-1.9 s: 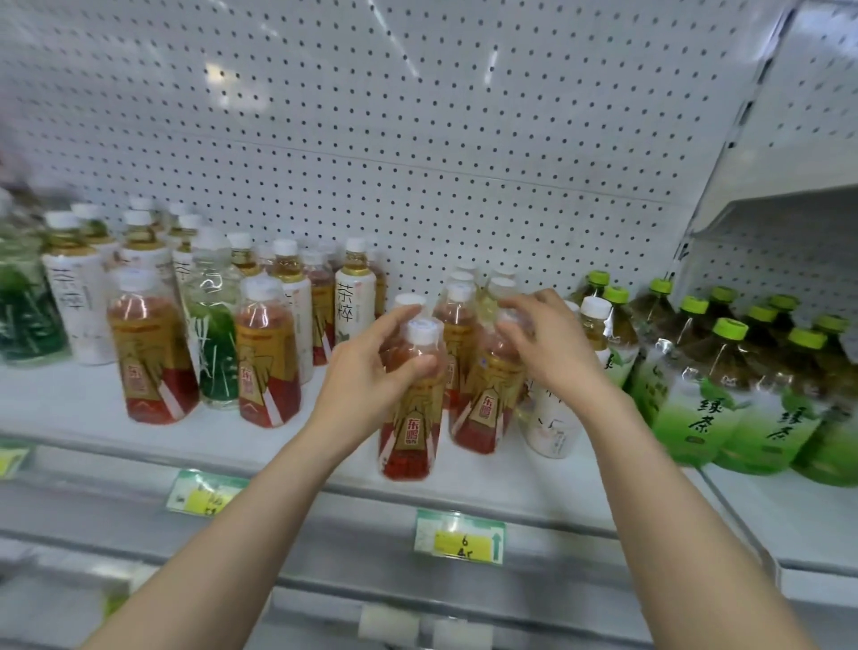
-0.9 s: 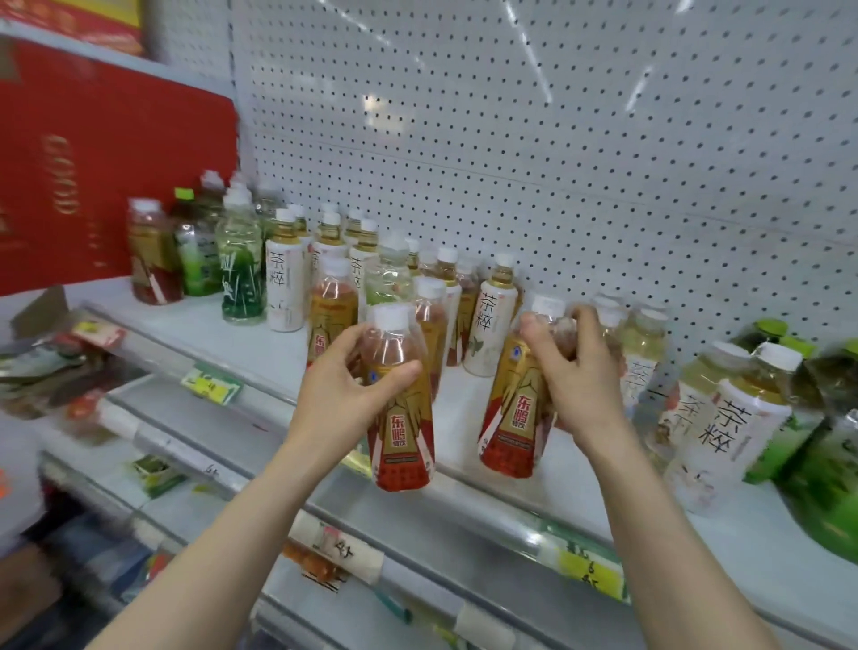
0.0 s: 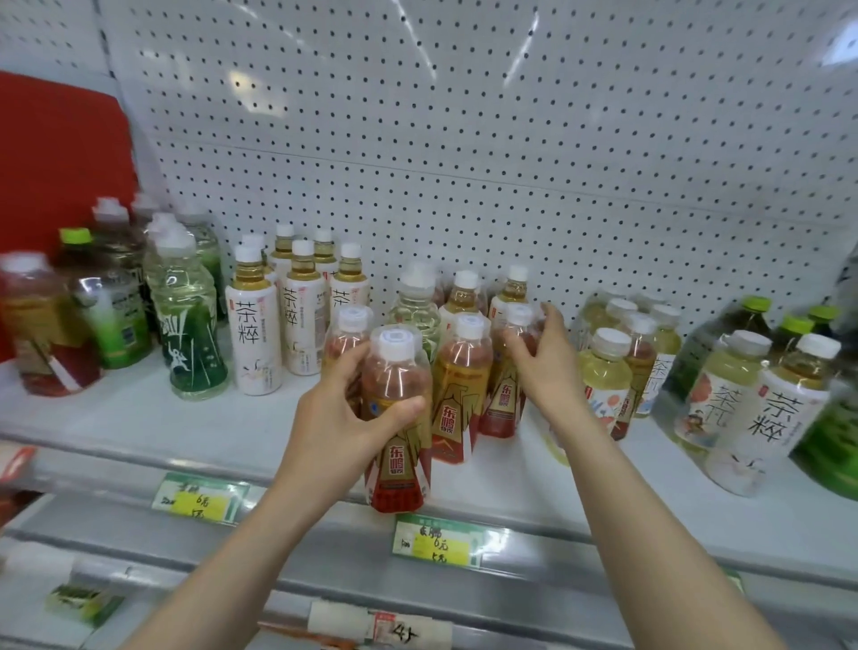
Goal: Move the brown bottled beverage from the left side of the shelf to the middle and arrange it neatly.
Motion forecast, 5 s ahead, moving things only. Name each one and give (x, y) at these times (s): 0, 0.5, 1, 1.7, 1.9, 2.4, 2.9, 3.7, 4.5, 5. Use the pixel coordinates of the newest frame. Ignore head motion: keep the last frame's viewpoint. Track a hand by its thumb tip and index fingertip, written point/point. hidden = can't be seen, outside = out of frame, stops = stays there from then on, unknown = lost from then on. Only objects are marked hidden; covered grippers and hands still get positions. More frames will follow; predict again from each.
brown energy drink bottle: (398, 422) (354, 429) (394, 397) (356, 374) stops
brown energy drink bottle: hidden hidden hidden hidden hidden (61, 243) (61, 243) (61, 243) (104, 282) (56, 321)
green sports drink bottle: (417, 308) (408, 355) (489, 247) (489, 199) (384, 193) (200, 288) (163, 313) (189, 302) (209, 296) (209, 296)
green sports drink bottle: (188, 315) (188, 315) (188, 315) (188, 315) (188, 315) (172, 320) (77, 325) (38, 321) outside outside
left hand: (426, 405)/(386, 340) (376, 409)/(342, 350) (420, 376)/(382, 324) (361, 341)/(349, 284) (239, 325)/(200, 270) (182, 297)/(139, 251) (92, 305)/(52, 253) (73, 306)/(25, 249) (52, 304)/(5, 245) (67, 316)/(16, 256)
right hand: (506, 330)/(535, 304) (388, 302)/(426, 321) (539, 159)/(539, 162) (562, 122)/(554, 117) (448, 104)/(439, 106) (187, 205)/(210, 213) (137, 257)/(168, 242) (166, 241)/(200, 233) (159, 254)/(155, 238) (131, 276)/(136, 244)

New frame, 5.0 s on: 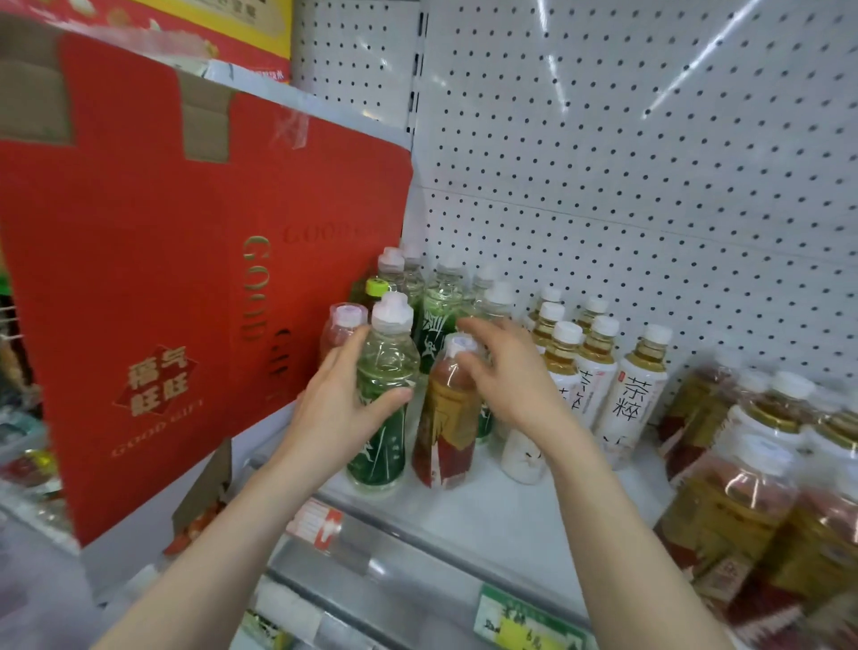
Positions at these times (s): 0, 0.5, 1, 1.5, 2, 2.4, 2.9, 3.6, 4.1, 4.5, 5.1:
brown energy drink bottle: (341, 335) (341, 335) (348, 356) (432, 415) (748, 550) outside outside outside outside stops
brown energy drink bottle: (446, 413) (491, 427) (488, 433) (556, 456) outside outside outside stops
green sports drink bottle: (383, 395) (436, 371) (450, 354) stops
white-label tea bottle: hidden hidden hidden hidden hidden (846, 430) (846, 430) (846, 430) (846, 430) (788, 425) (765, 352)
left hand: (412, 389)/(366, 317) (459, 376)/(417, 305) (376, 373)/(322, 321) (468, 417)/(431, 358) outside/(780, 441) outside outside outside/(855, 470) (812, 402)/(778, 366) (802, 418)/(785, 391) (756, 270)/(743, 257)
right hand: (461, 349)/(460, 312) (480, 400)/(513, 356) (458, 396)/(516, 361) (539, 406)/(608, 360) outside outside outside outside outside outside outside

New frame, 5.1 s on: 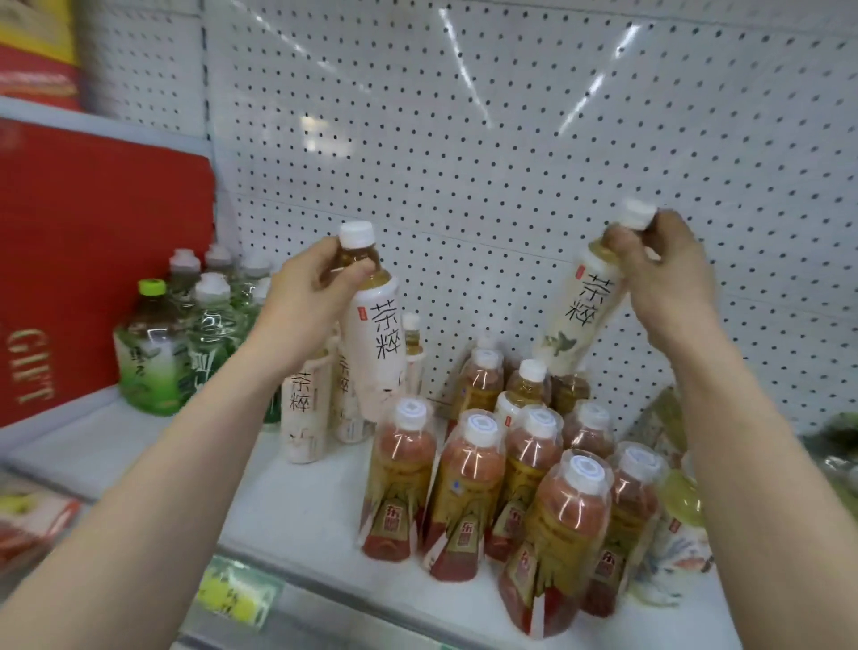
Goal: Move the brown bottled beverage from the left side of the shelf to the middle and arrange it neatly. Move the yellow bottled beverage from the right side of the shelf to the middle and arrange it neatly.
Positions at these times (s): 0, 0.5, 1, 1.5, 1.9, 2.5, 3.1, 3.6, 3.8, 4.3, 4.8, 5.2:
brown energy drink bottle: (464, 499) (464, 499) (464, 499) (464, 499) (464, 499) (464, 499) (464, 499) (464, 499) (464, 499) (464, 499) (464, 499) (468, 479)
brown energy drink bottle: (590, 432) (590, 432) (590, 432) (590, 432) (590, 432) (590, 432) (589, 419) (585, 395) stops
brown energy drink bottle: (526, 476) (526, 476) (526, 476) (526, 476) (526, 476) (526, 476) (526, 476) (526, 476) (526, 476) (526, 476) (533, 442) (542, 415)
brown energy drink bottle: (621, 529) (621, 529) (621, 529) (621, 529) (621, 529) (621, 529) (621, 529) (621, 529) (620, 536) (596, 474) (594, 516) (594, 516)
white-label tea bottle: (371, 326) (230, 402) (227, 414) (247, 408) stops
white-label tea bottle: (590, 295) (336, 379) (311, 411) (331, 411) stops
white-label tea bottle: (526, 391) (526, 391) (526, 391) (526, 391) (516, 397) (395, 396) (411, 378) stops
left hand: (366, 261)/(373, 251) (239, 340)/(255, 326) (234, 365)/(245, 340) (390, 379)/(404, 336) (528, 389)/(535, 368) (415, 370)/(419, 344) (534, 436)/(527, 408) (521, 446)/(507, 424) (521, 449)/(512, 428) (478, 440)/(471, 406) (464, 457)/(450, 385) (432, 442)/(408, 375)
right hand: (616, 222)/(620, 223) (339, 303)/(356, 317) (314, 352)/(324, 356) (553, 436)/(576, 429) (540, 462)/(565, 445) (537, 440)/(551, 436) (568, 431)/(577, 388) (596, 386)/(607, 364) (616, 494)/(617, 447) (562, 403)/(573, 362) (523, 415)/(548, 373) (469, 434)/(482, 392)

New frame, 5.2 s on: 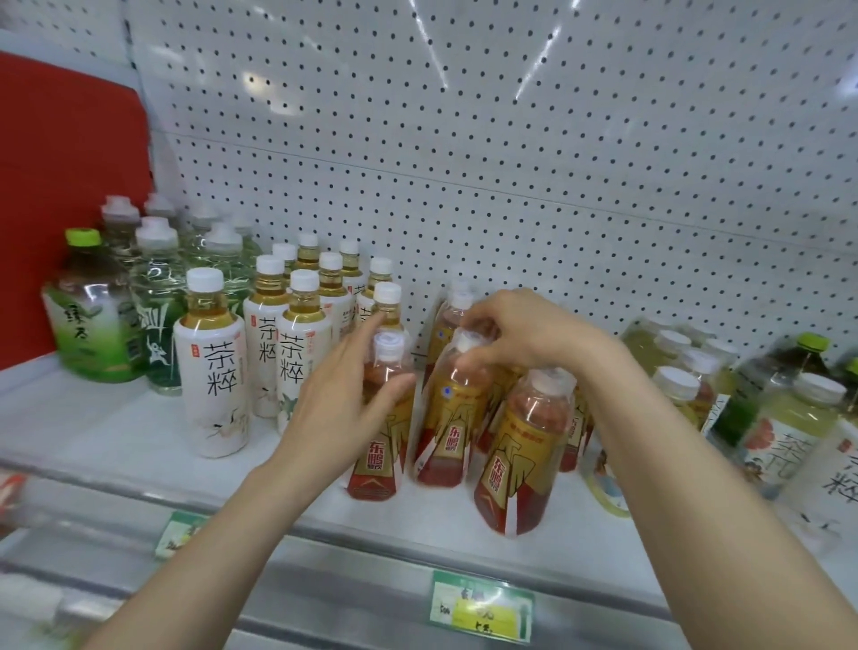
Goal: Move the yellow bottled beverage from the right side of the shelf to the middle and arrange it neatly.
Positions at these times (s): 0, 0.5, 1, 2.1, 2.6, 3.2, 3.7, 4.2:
brown energy drink bottle: (453, 411) (465, 324) stops
brown energy drink bottle: (381, 420) (379, 418) (462, 413) (454, 411) stops
brown energy drink bottle: (524, 453) (524, 453) (523, 433) (514, 420) stops
brown energy drink bottle: (578, 432) (578, 432) (578, 432) (573, 404) (557, 394) (568, 358) stops
brown energy drink bottle: (698, 382) (698, 382) (698, 382) (698, 382) (698, 382) (698, 382) (698, 382) (700, 447)
yellow fruit tea bottle: (623, 456) (623, 456) (623, 456) (623, 456) (623, 456) (623, 456) (623, 456) (706, 487)
left hand: (415, 373)/(386, 309) (408, 388)/(369, 304) (500, 391)/(463, 321) (477, 402)/(465, 315) (478, 401)/(462, 313) (472, 402)/(463, 318) (631, 455)/(630, 378) (700, 494)/(670, 427)
right hand: (452, 366)/(462, 328) (490, 312)/(502, 287) (504, 391)/(535, 343) (567, 342)/(592, 328) (546, 329)/(559, 311) (512, 378)/(535, 332) (725, 368)/(750, 354) (679, 378)/(681, 362)

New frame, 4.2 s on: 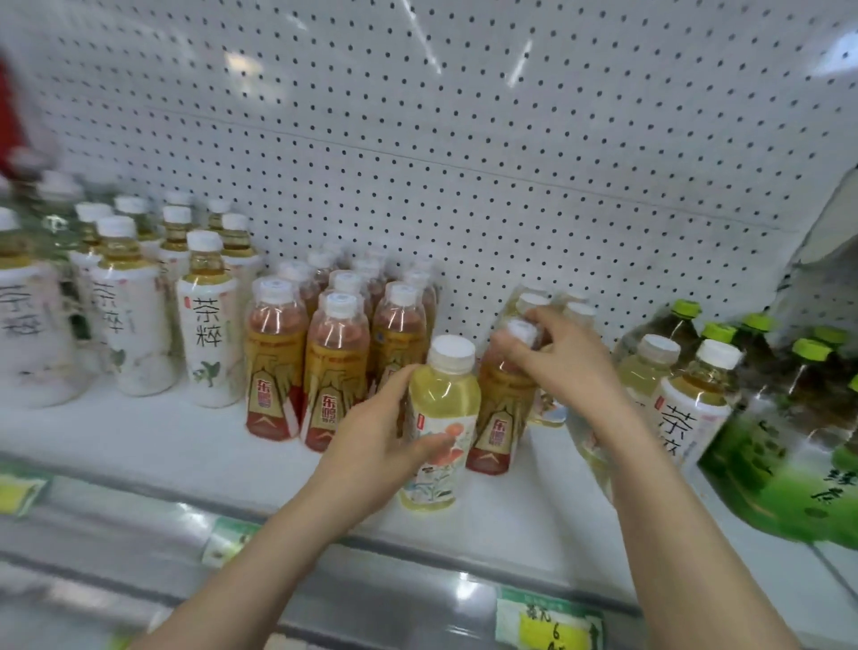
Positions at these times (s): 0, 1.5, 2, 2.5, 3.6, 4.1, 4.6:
brown energy drink bottle: (501, 399) (392, 386) stops
white-label tea bottle: (688, 409) (688, 409) (688, 409) (688, 409) (688, 409) (699, 436) (577, 432)
yellow fruit tea bottle: (438, 426) (520, 385) (516, 380) (520, 384) (517, 380) stops
yellow fruit tea bottle: (641, 375) (641, 375) (582, 395) (568, 391) stops
left hand: (461, 440)/(449, 374) (530, 395)/(516, 335) (516, 382)/(516, 321) (543, 379)/(507, 330) (530, 384)/(525, 329) (531, 411)/(524, 337) (464, 436)/(470, 393)
right hand: (492, 331)/(514, 320) (725, 380)/(811, 344) (589, 335)/(601, 320) (578, 339)/(587, 312) (582, 339)/(593, 313) (722, 387)/(776, 377) (575, 403)/(594, 379)

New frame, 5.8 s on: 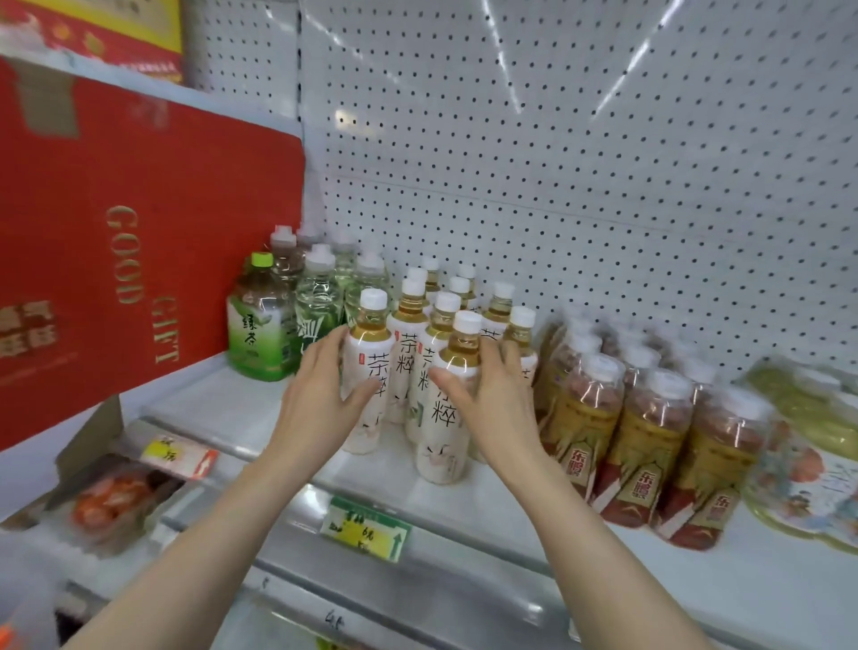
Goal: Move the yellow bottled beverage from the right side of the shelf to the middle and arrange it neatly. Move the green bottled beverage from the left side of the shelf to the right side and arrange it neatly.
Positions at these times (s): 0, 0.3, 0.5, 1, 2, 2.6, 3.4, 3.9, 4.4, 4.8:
white-label tea bottle: (366, 373) (369, 362) (354, 354) (306, 331) (306, 331) hidden hidden hidden hidden hidden
white-label tea bottle: (449, 399) (439, 376) (428, 373) (389, 347) (389, 347) hidden hidden hidden hidden hidden
large green tea bottle: (261, 319) (261, 319) (261, 319) (262, 323) (384, 441) outside outside outside outside outside
left hand: (379, 377)/(341, 322) (390, 377)/(362, 321) (380, 360)/(361, 319) (268, 276)/(256, 268) (380, 429)/(391, 346) outside outside outside outside outside
right hand: (433, 365)/(471, 336) (426, 357)/(466, 334) (421, 357)/(470, 338) (428, 345)/(469, 306) (373, 453)/(396, 401) outside outside outside outside outside

